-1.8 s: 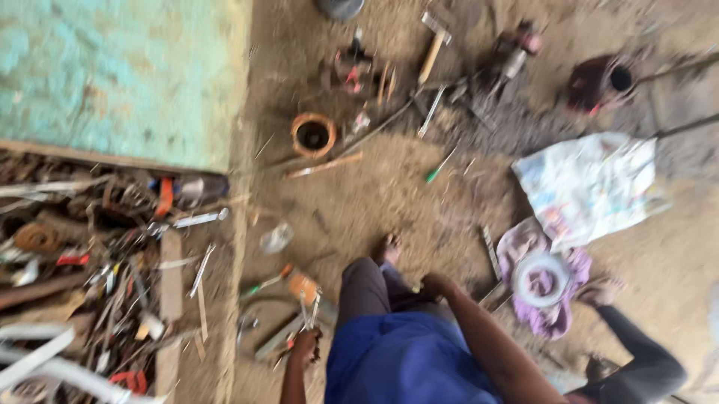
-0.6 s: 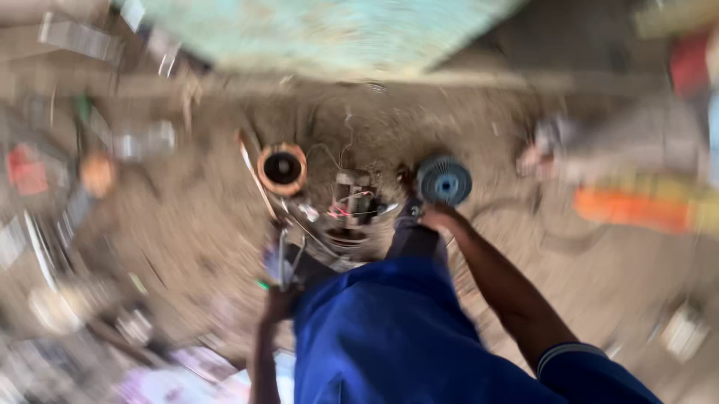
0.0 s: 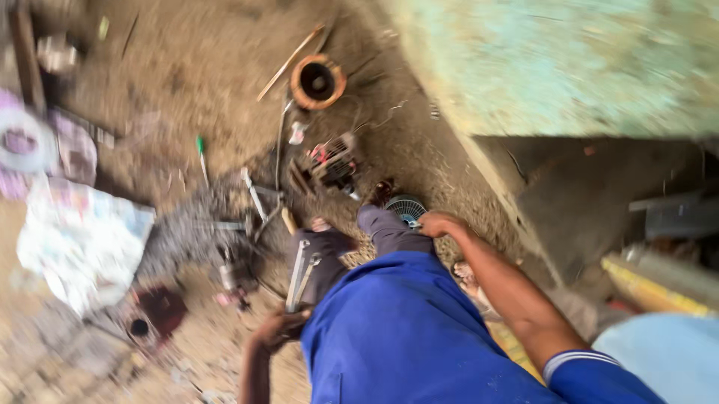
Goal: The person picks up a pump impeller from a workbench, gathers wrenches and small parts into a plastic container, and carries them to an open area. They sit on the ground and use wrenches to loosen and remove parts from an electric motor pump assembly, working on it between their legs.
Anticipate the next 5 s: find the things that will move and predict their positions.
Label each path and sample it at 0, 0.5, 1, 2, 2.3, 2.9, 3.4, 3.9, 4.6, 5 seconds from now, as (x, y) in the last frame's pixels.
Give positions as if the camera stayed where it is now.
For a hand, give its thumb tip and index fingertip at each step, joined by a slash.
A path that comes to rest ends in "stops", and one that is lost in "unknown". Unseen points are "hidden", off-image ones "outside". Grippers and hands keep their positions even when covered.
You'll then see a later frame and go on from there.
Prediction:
pair of slim silver ring wrenches: (300, 276) (370, 274) (313, 206) (300, 213) stops
silver spanner set: (413, 224) (367, 201) (328, 174) hidden hidden (299, 135) (302, 135) (303, 141) (304, 153) (302, 153)
left hand: (309, 313)/(310, 313) (369, 293)/(374, 303) (320, 216)/(316, 221) unknown
right hand: (417, 233)/(422, 230) (366, 208)/(368, 204) (330, 179)/(333, 180) unknown

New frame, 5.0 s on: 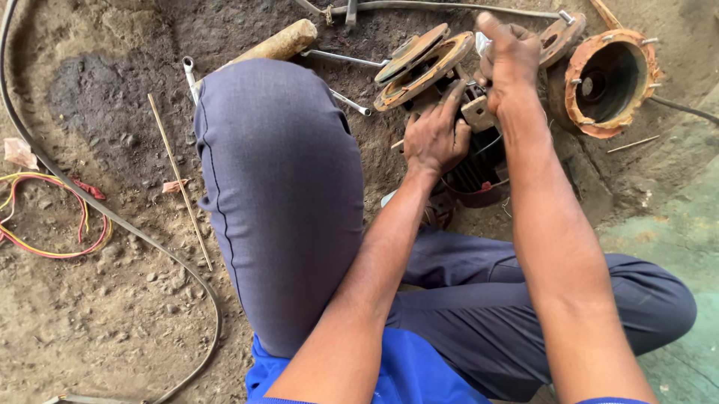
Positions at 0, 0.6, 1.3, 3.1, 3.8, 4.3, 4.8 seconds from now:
electric motor pump assembly with red wires: (463, 126) (470, 124) (472, 118) (441, 132) (457, 127) (468, 139) (454, 149)
silver spanner set: (481, 70) (483, 66) (481, 69) hidden (484, 93) (608, 135) (534, 196)
left hand: (463, 123)/(459, 78) (468, 130)/(463, 80) (459, 120)/(462, 101) (384, 129)/(381, 137) (397, 129)/(392, 129) (411, 17)/outside (473, 51)/(478, 40)
right hand: (485, 21)/(499, 44) (491, 28)/(500, 31) (493, 27)/(491, 31) unknown

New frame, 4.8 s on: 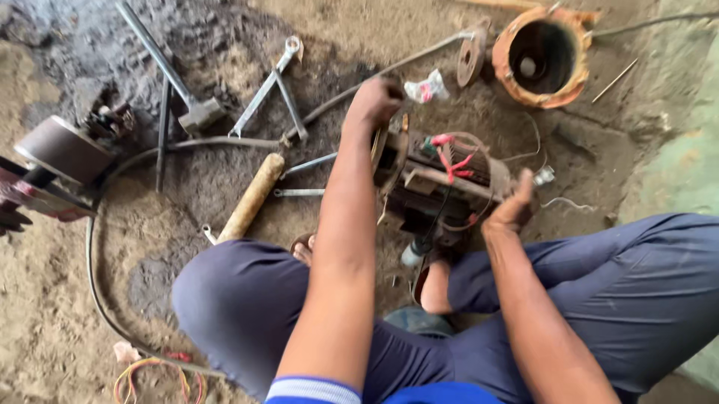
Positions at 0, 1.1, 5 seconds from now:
electric motor pump assembly with red wires: (440, 180) (424, 137) hidden
silver spanner set: (541, 178) (481, 127) (427, 142)
left hand: (406, 102)/(406, 91) (364, 103)/(353, 108) unknown
right hand: (532, 171)/(519, 178) (472, 136)/(470, 142) (433, 145)/(433, 130)

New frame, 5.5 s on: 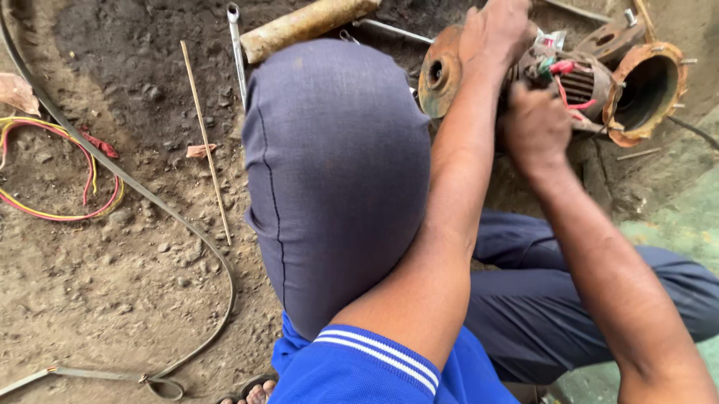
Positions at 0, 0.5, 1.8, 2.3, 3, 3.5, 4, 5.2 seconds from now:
electric motor pump assembly with red wires: hidden hidden hidden (531, 88) (534, 86) (517, 80) (540, 68) (520, 67)
silver spanner set: hidden hidden hidden (513, 44) (481, 121) (475, 98) hidden (544, 126)
right hand: (517, 106)/(519, 103) (510, 107)/(514, 97) (518, 97)/(530, 105) (516, 32)/(524, 29) (478, 132)/(484, 141) (468, 107)/(493, 99) outside (548, 117)/(547, 115)

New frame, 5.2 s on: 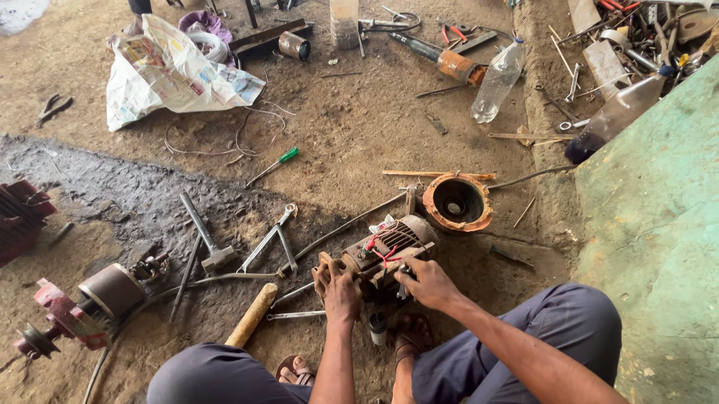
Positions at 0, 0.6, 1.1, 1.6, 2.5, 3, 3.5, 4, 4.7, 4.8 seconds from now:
left hand: (356, 282)/(355, 278) (365, 284)/(357, 275) (361, 283)/(354, 275) (362, 283)/(357, 274) (364, 278)/(357, 257) (363, 273)/(353, 260) (363, 271)/(349, 253) (363, 278)/(352, 260) stops
right hand: (395, 274)/(401, 271) (399, 278)/(406, 278) (400, 277)/(407, 281) (401, 280)/(412, 284) (407, 278)/(415, 279) (349, 290)/(351, 281) unknown

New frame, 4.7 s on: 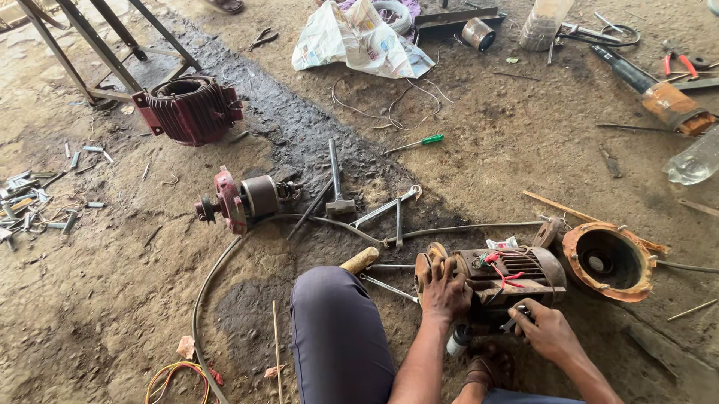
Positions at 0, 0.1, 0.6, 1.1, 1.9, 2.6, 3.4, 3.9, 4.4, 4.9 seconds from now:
silver spanner set: (517, 318) (517, 318) (516, 318) (515, 317) (514, 317) (513, 319) (508, 335) stops
right hand: (510, 313)/(514, 315) (510, 313)/(514, 316) (508, 313)/(512, 317) (508, 314)/(512, 315) (507, 312)/(514, 314) (508, 313)/(514, 314) (500, 329)/(513, 328) stops

